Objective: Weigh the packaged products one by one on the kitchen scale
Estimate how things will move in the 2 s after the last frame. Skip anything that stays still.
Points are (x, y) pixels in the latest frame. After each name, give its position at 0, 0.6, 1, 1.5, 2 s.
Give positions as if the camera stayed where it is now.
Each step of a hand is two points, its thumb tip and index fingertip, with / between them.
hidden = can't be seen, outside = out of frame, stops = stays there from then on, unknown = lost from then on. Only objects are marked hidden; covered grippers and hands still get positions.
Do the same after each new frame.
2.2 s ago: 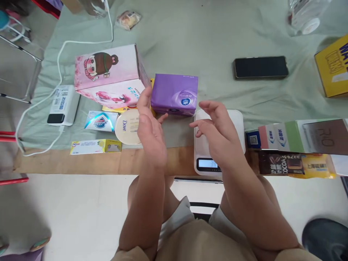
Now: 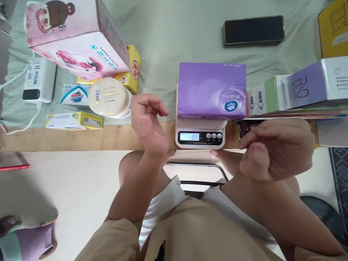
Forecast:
left hand: (150, 112)/(163, 108) (165, 103)/(168, 101) (164, 103)/(173, 115) (175, 97)/(177, 99) (191, 120)/(179, 54)
right hand: (252, 136)/(248, 128) (235, 139)/(239, 140) (225, 141)/(227, 141) (230, 137)/(225, 140) (227, 139)/(230, 141)

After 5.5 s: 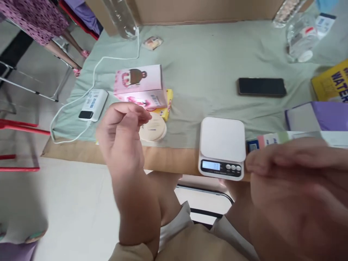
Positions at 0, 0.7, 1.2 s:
pink cartoon box: (140, 86) (144, 85) (233, 109)
left hand: (135, 110)/(142, 115) (89, 85)/(121, 88) (191, 120)/(200, 114)
right hand: (266, 174)/(263, 160) (154, 113)/(143, 81) (251, 155)/(260, 115)

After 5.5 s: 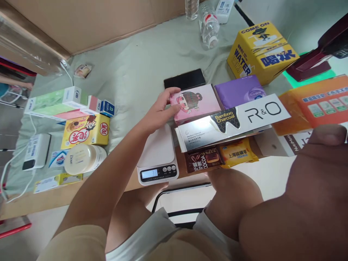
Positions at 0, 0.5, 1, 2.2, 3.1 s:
round cream Dove jar: (85, 159) (85, 159) (85, 159) (123, 154) (132, 154)

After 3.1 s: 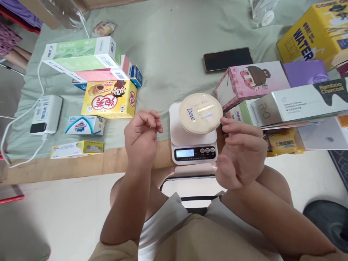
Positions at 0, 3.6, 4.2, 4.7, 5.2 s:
yellow Safeguard soap box: (77, 149) (77, 149) (77, 149) (102, 153) (170, 154)
left hand: (160, 129)/(154, 128) (74, 105)/(83, 118) outside outside (163, 171)/(164, 141)
right hand: (217, 154)/(223, 143) (180, 176)/(176, 153) (91, 157)/(86, 144) (108, 156)/(108, 144) (184, 147)/(186, 139)

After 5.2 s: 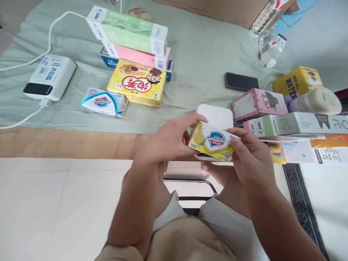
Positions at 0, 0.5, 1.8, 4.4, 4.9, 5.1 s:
yellow Safeguard soap box: (213, 141) (214, 123) (276, 99) stops
left hand: (206, 155)/(210, 129) (214, 136)/(206, 116) (218, 133)/(221, 103) (286, 74)/(272, 71) (89, 75)/(103, 78) (78, 82)/(91, 89)
right hand: (230, 136)/(225, 131) (275, 125)/(271, 124) (277, 127)/(268, 119) unknown

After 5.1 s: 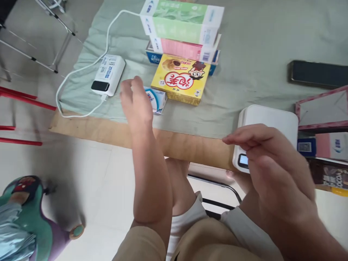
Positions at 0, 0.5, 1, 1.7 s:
white and blue Safeguard soap box: (156, 100) (168, 110) (244, 111) (309, 136)
left hand: (132, 78)/(141, 85) (154, 91)/(153, 102) (237, 97)/(242, 89) (314, 89)/(278, 96)
right hand: (253, 154)/(233, 143) (173, 132)/(175, 123) (229, 154)/(228, 137) unknown

